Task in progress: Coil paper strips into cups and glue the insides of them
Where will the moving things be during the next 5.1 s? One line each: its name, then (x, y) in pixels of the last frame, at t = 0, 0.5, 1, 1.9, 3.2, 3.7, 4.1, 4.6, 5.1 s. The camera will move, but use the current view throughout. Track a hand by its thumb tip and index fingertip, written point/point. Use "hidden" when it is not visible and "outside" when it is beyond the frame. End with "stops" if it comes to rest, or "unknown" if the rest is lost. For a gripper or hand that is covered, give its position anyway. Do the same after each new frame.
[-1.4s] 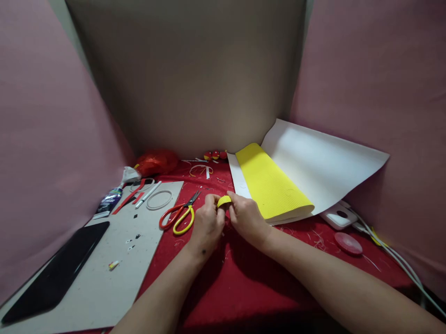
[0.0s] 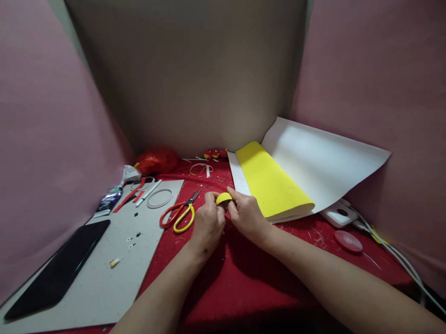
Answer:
right hand: (232, 202)/(224, 192) (233, 204)/(225, 193) (231, 202)/(223, 198) (231, 203)/(222, 197) (231, 201)/(222, 189) (232, 206)/(230, 176) (232, 205)/(229, 178) (231, 202)/(220, 194) (231, 203)/(219, 197)

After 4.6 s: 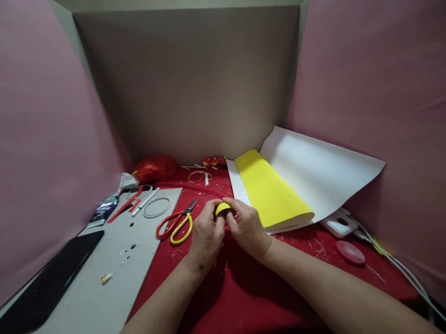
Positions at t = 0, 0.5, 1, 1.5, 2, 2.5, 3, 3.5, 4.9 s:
left hand: (220, 213)/(225, 206) (217, 215)/(224, 207) (219, 211)/(215, 196) (219, 213)/(223, 202) (220, 212)/(222, 201) (216, 212)/(223, 203) (219, 213)/(225, 204) (222, 211)/(220, 199) (219, 213)/(219, 202)
right hand: (230, 211)/(219, 203) (230, 212)/(218, 206) (231, 210)/(222, 195) (229, 214)/(227, 190) (231, 208)/(224, 196) (231, 209)/(222, 197) (232, 210)/(221, 203) (231, 210)/(224, 199) (230, 209)/(222, 202)

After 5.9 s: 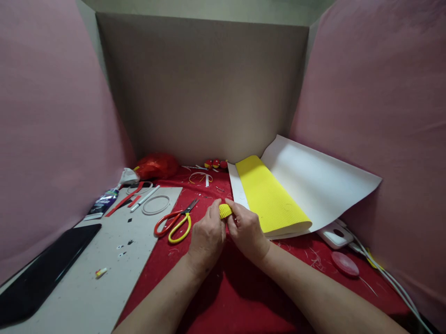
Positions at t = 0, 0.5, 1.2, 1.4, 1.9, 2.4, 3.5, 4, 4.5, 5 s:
yellow coiled paper cup: (225, 212) (224, 212) (223, 214) (224, 215) (221, 212) (221, 214) (221, 210) (230, 203) (223, 212) (223, 211)
left hand: (219, 215)/(221, 202) (219, 215)/(222, 202) (221, 214)/(221, 198) (222, 214)/(223, 197) (217, 213)/(224, 199) (227, 210)/(223, 200) unknown
right hand: (232, 213)/(223, 203) (231, 214)/(222, 206) (231, 217)/(224, 198) (231, 216)/(223, 198) (232, 216)/(227, 194) (241, 215)/(237, 190) (224, 217)/(221, 198) (235, 198)/(230, 199) (226, 207)/(224, 204) (220, 220)/(218, 200)

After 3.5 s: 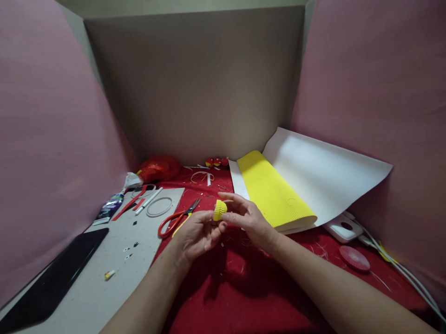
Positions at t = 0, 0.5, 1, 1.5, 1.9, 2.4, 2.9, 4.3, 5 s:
yellow coiled paper cup: (220, 210) (228, 202) (223, 211) (223, 210) (222, 211) (222, 209) (220, 217) (225, 215) (219, 212)
right hand: (223, 216)/(219, 197) (234, 197)/(229, 198) (225, 206)/(223, 203) (220, 219)/(218, 199) (221, 219)/(217, 199) (221, 218)/(221, 202) (227, 216)/(219, 213) (231, 214)/(225, 215) (228, 206)/(223, 196)

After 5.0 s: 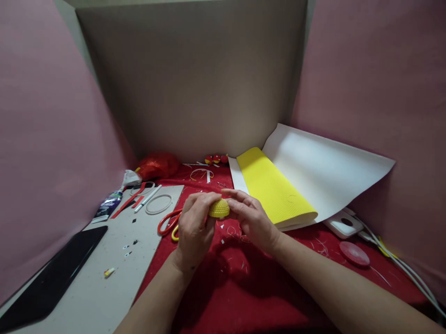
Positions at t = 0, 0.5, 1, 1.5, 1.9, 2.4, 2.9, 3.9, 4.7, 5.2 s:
right hand: (228, 203)/(223, 193) (225, 213)/(223, 192) (228, 204)/(224, 192) (230, 201)/(224, 201) (229, 202)/(226, 203) (228, 204)/(225, 203) (226, 213)/(224, 196) (225, 216)/(221, 201) (225, 216)/(222, 203) (220, 217)/(225, 194)

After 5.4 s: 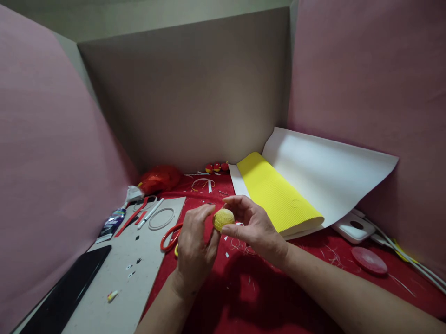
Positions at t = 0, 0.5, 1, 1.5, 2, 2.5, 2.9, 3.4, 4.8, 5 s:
left hand: (217, 225)/(217, 210) (219, 225)/(224, 216) (217, 226)/(222, 217) (217, 226)/(223, 218) (217, 226)/(222, 216) (214, 223)/(215, 208) (219, 225)/(221, 211) (215, 221)/(217, 211) (215, 225)/(222, 216) (214, 224)/(218, 215)
right hand: (221, 231)/(225, 204) (221, 229)/(222, 216) (228, 225)/(220, 216) (227, 227)/(221, 217) (226, 228)/(222, 215) (221, 233)/(224, 207) (219, 234)/(224, 208) (229, 224)/(221, 212) stops

